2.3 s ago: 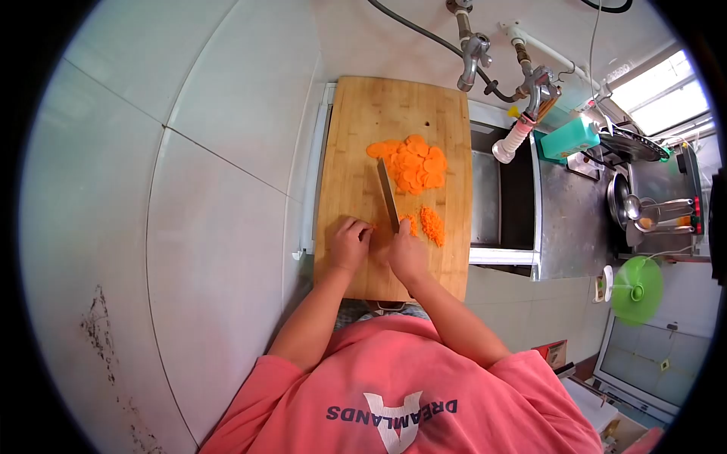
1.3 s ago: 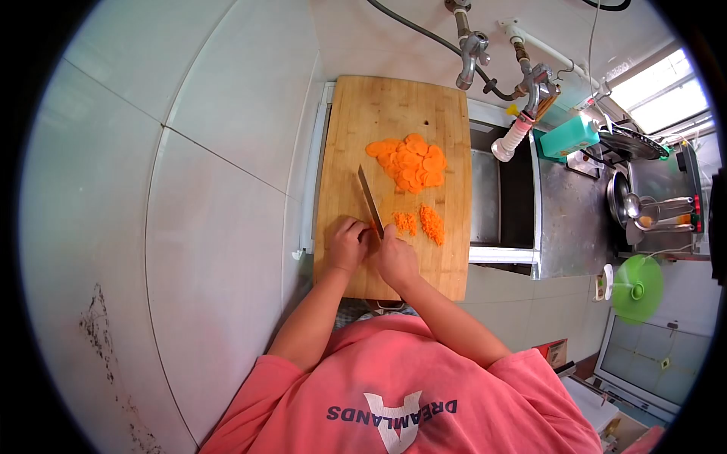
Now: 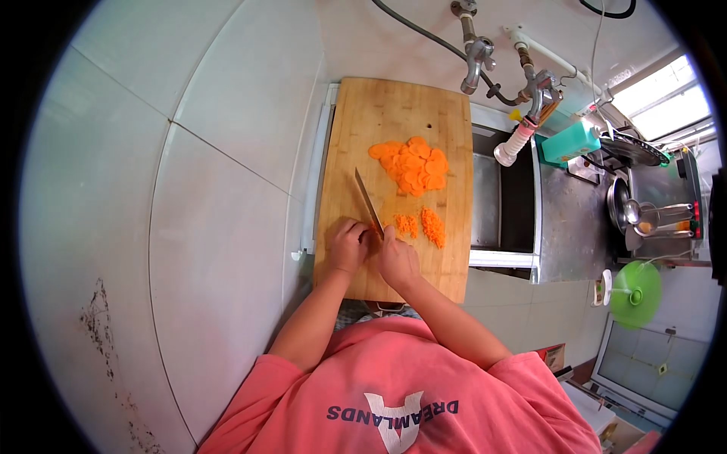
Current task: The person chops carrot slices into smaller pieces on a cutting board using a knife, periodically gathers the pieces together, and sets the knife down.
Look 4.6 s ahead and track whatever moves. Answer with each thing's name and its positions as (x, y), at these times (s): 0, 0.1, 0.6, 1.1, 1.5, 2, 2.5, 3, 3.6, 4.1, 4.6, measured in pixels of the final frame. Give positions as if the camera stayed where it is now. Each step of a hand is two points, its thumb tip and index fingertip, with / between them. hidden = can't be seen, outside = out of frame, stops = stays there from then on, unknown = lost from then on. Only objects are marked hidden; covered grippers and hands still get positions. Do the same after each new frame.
cleaver with black handle: (370, 209) (370, 209) (377, 206) (374, 207) (366, 207) (366, 207) (368, 209) (373, 207) (370, 209) (373, 212) (396, 213)
left hand: (366, 231)/(367, 227) (366, 231)/(367, 227) (366, 231)/(367, 228) (366, 233)/(365, 229) (364, 234)/(365, 230) (364, 232)/(363, 228) (360, 236)/(358, 231) (366, 231)/(363, 227) (362, 228)/(359, 225) (358, 228)/(357, 227) (352, 227)/(351, 209)
right hand: (385, 250)/(389, 239) (382, 251)/(388, 239) (377, 246)/(390, 236) (389, 246)/(395, 238) (381, 249)/(388, 239) (382, 251)/(388, 240) (382, 252)/(388, 242) (385, 247)/(392, 239) (386, 251)/(390, 241) (382, 256)/(389, 244) (400, 256)/(408, 248)

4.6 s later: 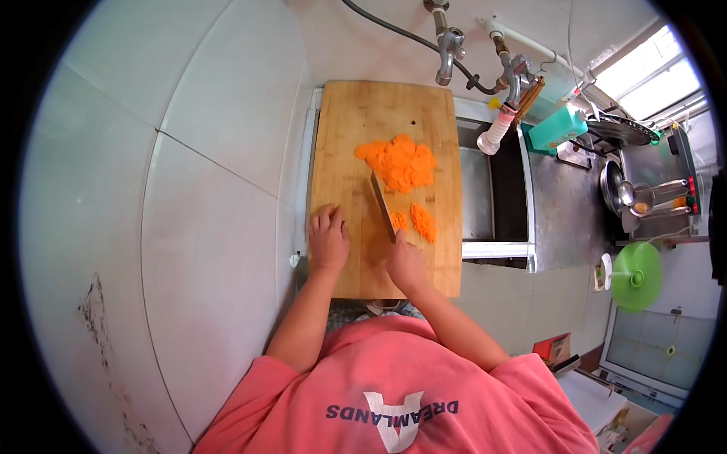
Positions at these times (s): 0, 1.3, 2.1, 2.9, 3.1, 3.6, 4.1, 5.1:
cleaver with black handle: (384, 210) (427, 213) (411, 237) (408, 240) (410, 245) (416, 246) (412, 251) (432, 238)
left hand: (342, 227)/(340, 209) (380, 255)/(386, 221) (391, 231)/(375, 206) (410, 218)/(396, 191) (403, 217)/(387, 190) (406, 227)/(395, 197) (407, 218)/(392, 190) (401, 225)/(391, 210)
right hand: (391, 252)/(398, 244) (427, 244)/(435, 237) (448, 233)/(448, 226) (438, 237)/(438, 230) (443, 241)/(444, 234) (450, 243)/(452, 239) (448, 246)/(448, 241) (469, 239)/(470, 234)

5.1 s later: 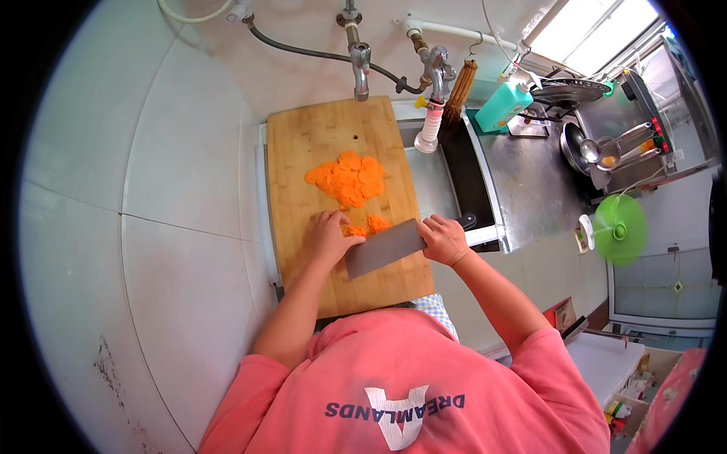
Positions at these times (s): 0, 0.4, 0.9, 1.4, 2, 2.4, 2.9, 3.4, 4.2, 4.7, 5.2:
cleaver with black handle: (391, 245) (398, 249) (387, 224) (393, 218) (387, 218) (386, 219) (378, 219) (374, 218) (399, 209) (407, 209) (408, 211)
small pile of diced carrot: (357, 232) (358, 235) (370, 229) (366, 233) (367, 231) (367, 231) (367, 231) (367, 231) (367, 231) (381, 229) (380, 228)
left hand: (359, 239)/(347, 227) (322, 223)/(322, 217) (378, 251)/(368, 225) (368, 245)/(358, 226) (297, 237)/(293, 230) (306, 234)/(302, 232) (304, 233)/(299, 229) (308, 231)/(304, 231) (345, 243)/(336, 231) (372, 235)/(367, 221) (358, 230)/(366, 216)
right hand: (428, 238)/(426, 233) (435, 248)/(436, 244) (415, 251)/(422, 249) (412, 253)/(420, 253) (402, 255)/(413, 257) (399, 256)/(409, 258) (392, 256)/(402, 258) (389, 255)/(399, 257) (409, 247)/(417, 250) (417, 246)/(424, 248) (416, 250)/(423, 252)

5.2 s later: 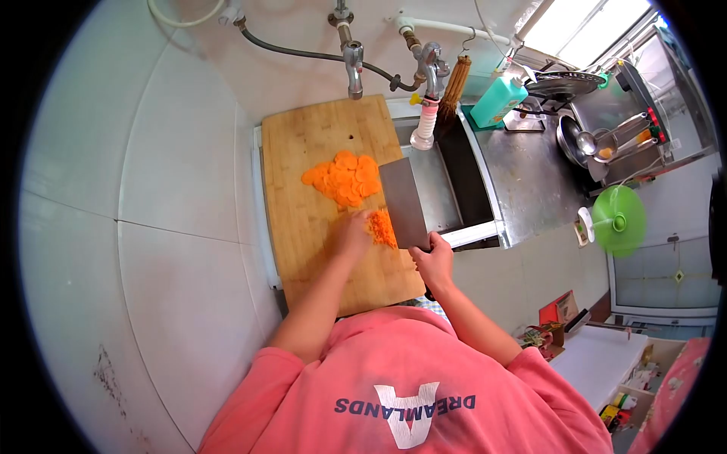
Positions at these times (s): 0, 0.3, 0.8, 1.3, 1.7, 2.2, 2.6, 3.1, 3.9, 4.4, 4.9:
cleaver with black handle: (406, 209) (399, 208) (377, 209) (392, 203) (389, 204) (392, 204) (401, 203) (400, 200) (404, 198) (398, 196) (358, 222)
small stack of carrot slices: hidden hidden hidden hidden hidden hidden hidden hidden (353, 171) (339, 189) (328, 241)
left hand: (357, 230)/(364, 215) (340, 230)/(343, 221) (305, 229)/(305, 225) (358, 229)/(357, 215) (358, 234)/(353, 229) (354, 230)/(349, 227) (348, 205)/(341, 196) (363, 193)/(357, 176) (362, 187)/(360, 175) (351, 193)/(344, 185) (322, 244)/(317, 238)
right hand: (415, 247)/(423, 249) (410, 246)/(418, 248) (389, 246)/(398, 248) (399, 241)/(410, 243) (398, 241)/(408, 244) (401, 241)/(409, 243) (404, 240)/(410, 240) (395, 231)/(406, 236) (401, 231)/(411, 235) (397, 231)/(408, 234) (371, 255)/(380, 254)

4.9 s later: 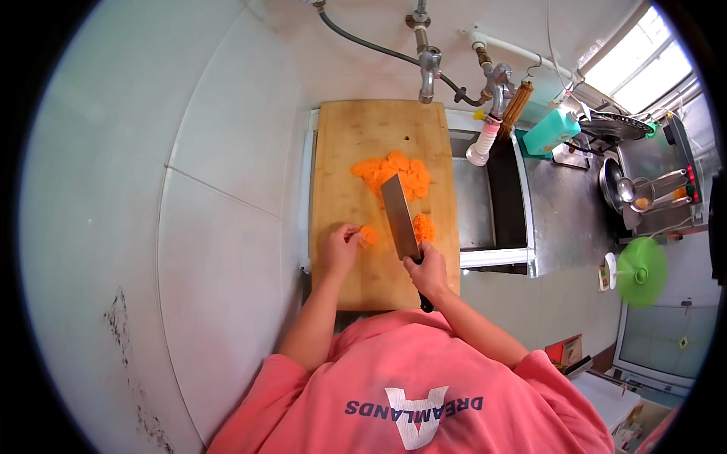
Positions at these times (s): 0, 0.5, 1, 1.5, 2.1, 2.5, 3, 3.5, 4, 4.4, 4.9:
cleaver with black handle: (401, 222) (398, 231) (403, 225) (403, 224) (398, 226) (388, 228) (387, 231) (390, 230) (390, 228) (391, 228) (379, 225)
left hand: (361, 236)/(357, 230) (337, 216)/(336, 211) (375, 224)/(360, 221) (384, 229)/(382, 222) (369, 239)/(359, 224) (372, 246)/(358, 231) (368, 243)/(361, 230) (367, 234)/(360, 223) (377, 235)/(371, 228) (371, 234)/(364, 223) (375, 240)/(367, 227)
right hand: (407, 257)/(416, 258) (404, 268)/(416, 267) (410, 263)/(419, 262) (409, 261)/(419, 261) (407, 262)/(415, 262) (399, 261)/(407, 260) (397, 265)/(405, 262) (397, 264)/(408, 260) (400, 263)/(408, 259) (400, 263)/(407, 257) (397, 260)/(399, 251)

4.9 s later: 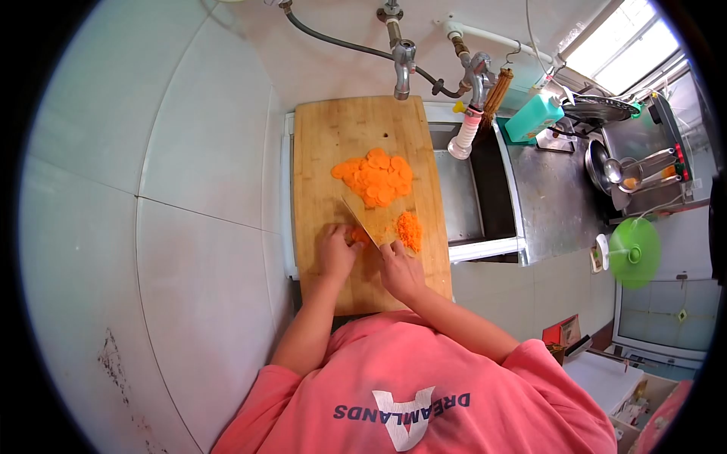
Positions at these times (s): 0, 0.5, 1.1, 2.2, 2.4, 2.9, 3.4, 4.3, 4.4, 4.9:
right hand: (385, 262)/(386, 252) (383, 272)/(386, 255) (389, 261)/(392, 252) (384, 270)/(386, 255) (384, 272)/(386, 255) (381, 271)/(383, 253) (381, 266)/(379, 253) (373, 263)/(372, 238) (374, 265)/(373, 238) (382, 267)/(383, 242)

